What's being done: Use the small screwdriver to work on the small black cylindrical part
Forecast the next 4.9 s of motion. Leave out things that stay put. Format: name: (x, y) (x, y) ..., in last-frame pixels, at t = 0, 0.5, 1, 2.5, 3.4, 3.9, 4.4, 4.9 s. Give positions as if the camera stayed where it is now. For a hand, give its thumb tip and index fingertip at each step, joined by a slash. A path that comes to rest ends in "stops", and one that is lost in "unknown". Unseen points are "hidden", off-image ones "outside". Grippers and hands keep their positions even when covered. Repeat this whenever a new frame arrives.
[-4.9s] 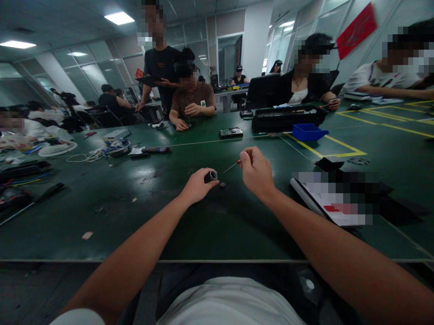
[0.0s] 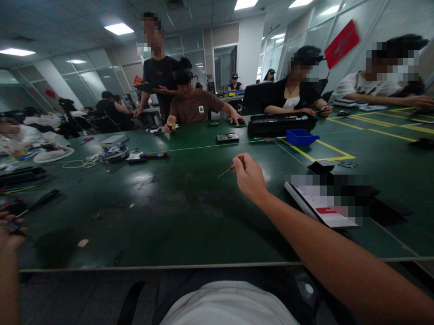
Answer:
small black cylindrical part: hidden hidden (78, 199) (207, 180) stops

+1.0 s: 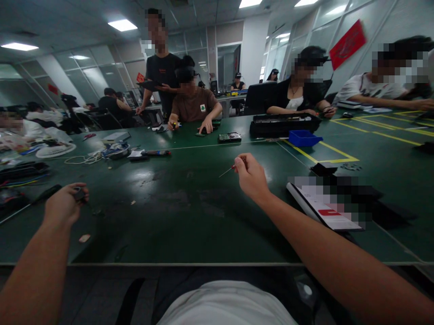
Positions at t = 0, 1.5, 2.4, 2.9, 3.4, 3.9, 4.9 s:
small black cylindrical part: (79, 194) (209, 179) (209, 179) (209, 178) (210, 177) (211, 179) (208, 175)
left hand: (81, 193)/(82, 187) (213, 184)/(216, 174) (214, 185)/(217, 173) (214, 185)/(215, 172) (214, 184)/(215, 174) (215, 186)/(217, 176) (212, 182)/(214, 171)

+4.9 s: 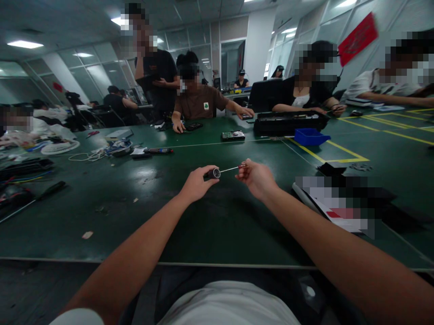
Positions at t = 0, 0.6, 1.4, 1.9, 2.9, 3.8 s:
small black cylindrical part: (212, 174) (212, 177) (215, 179) (216, 180) (219, 185) (157, 169)
left hand: (217, 181)/(219, 170) (216, 182)/(219, 171) (219, 185)/(221, 174) (220, 186)/(223, 176) (225, 189)/(224, 184) (160, 160)/(161, 161)

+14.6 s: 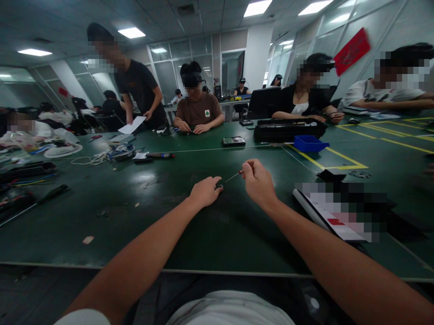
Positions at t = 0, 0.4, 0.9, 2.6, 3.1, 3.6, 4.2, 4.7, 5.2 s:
small black cylindrical part: (218, 186) (210, 180) (162, 171) hidden hidden (51, 208) (167, 181) (218, 181) (218, 183)
left hand: (222, 188)/(221, 183) (215, 180)/(214, 179) (166, 161)/(166, 163) unknown

